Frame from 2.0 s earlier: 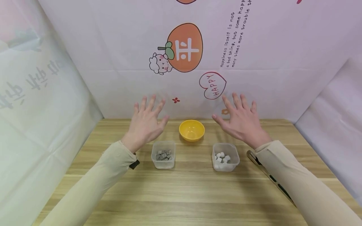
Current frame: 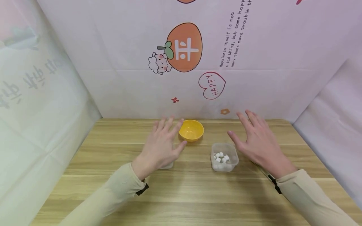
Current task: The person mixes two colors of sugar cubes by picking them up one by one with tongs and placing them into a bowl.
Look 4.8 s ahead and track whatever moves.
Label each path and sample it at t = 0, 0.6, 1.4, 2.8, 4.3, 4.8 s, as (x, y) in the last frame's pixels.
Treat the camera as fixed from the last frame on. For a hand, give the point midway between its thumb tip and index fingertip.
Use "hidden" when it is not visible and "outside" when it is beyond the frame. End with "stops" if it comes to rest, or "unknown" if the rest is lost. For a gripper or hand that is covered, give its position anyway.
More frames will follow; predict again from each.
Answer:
metal tongs with dark grips: (271, 178) (271, 178) (271, 178) (279, 181) (297, 163) (301, 154)
left hand: (188, 131) (198, 141) (207, 154) (219, 156) stops
right hand: (236, 123) (247, 132) (268, 157) (284, 187) (299, 144) (303, 137)

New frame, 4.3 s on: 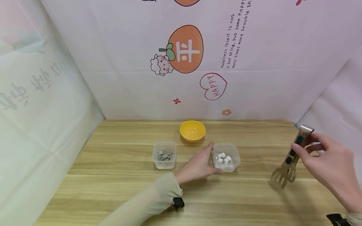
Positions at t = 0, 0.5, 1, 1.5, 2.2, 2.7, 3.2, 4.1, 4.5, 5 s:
metal tongs with dark grips: (292, 156) (295, 148) (294, 148) (288, 147) (286, 142) (286, 141) (285, 139) (266, 137) (258, 137) (245, 138)
clear tub of white sugar cubes: (226, 158) (226, 158) (226, 158) (226, 158) (226, 158) (226, 158) (225, 158) (220, 160) (217, 160) (214, 160)
left hand: (221, 156) (221, 156) (220, 155) (221, 155) (223, 156) (225, 156) (225, 156) (218, 158) (215, 158) (213, 159)
right hand: (301, 143) (305, 137) (297, 144) (288, 144) (285, 140) (284, 139) (282, 136) (263, 135) (256, 136) (244, 137)

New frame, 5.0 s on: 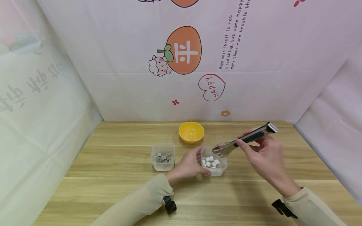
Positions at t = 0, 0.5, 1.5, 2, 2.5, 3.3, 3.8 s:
metal tongs with dark grips: (244, 139) (232, 143) (225, 146) stops
right hand: (243, 138) (232, 142) (226, 144) (224, 144) (224, 143) (222, 146) (223, 146)

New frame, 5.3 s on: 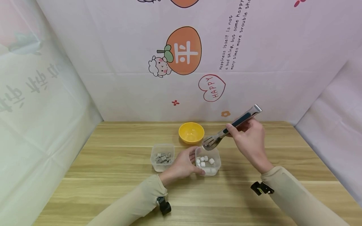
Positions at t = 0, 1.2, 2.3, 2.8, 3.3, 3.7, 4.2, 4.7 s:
metal tongs with dark grips: (231, 127) (214, 116) (211, 118) (223, 117) (226, 129) (221, 139) (217, 145) (215, 144)
white sugar cube: (205, 148) (196, 134) (191, 137) stops
right hand: (233, 125) (217, 113) (215, 115) (226, 113) (227, 127) (222, 138) (218, 143) (215, 143)

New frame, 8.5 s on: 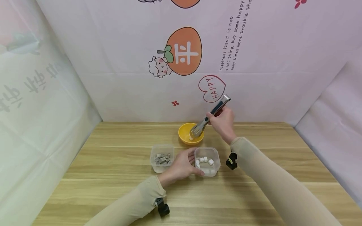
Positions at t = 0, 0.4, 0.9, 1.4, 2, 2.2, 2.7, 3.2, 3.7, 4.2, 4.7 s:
metal tongs with dark grips: (210, 116) (209, 117) (220, 111) (225, 121) (219, 136) (217, 139) (216, 142) (215, 141) (216, 140) (220, 137) (225, 133)
right hand: (213, 113) (213, 114) (222, 108) (226, 119) (220, 135) (218, 138) (216, 140) (216, 140) (217, 139) (221, 135) (227, 130)

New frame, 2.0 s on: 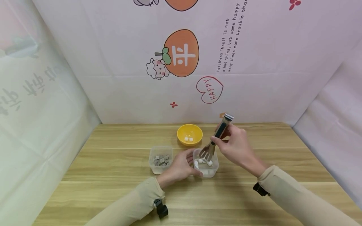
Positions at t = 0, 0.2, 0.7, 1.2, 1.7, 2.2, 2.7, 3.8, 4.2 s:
metal tongs with dark grips: (217, 137) (215, 140) (214, 142) (213, 142) (214, 141) (218, 138) (223, 134) (225, 123) (222, 115)
white sugar cube: hidden hidden hidden hidden hidden (204, 160) (203, 158) (199, 148) (198, 139)
right hand: (218, 135) (216, 139) (214, 141) (214, 141) (215, 140) (219, 136) (225, 131) (228, 118) (225, 111)

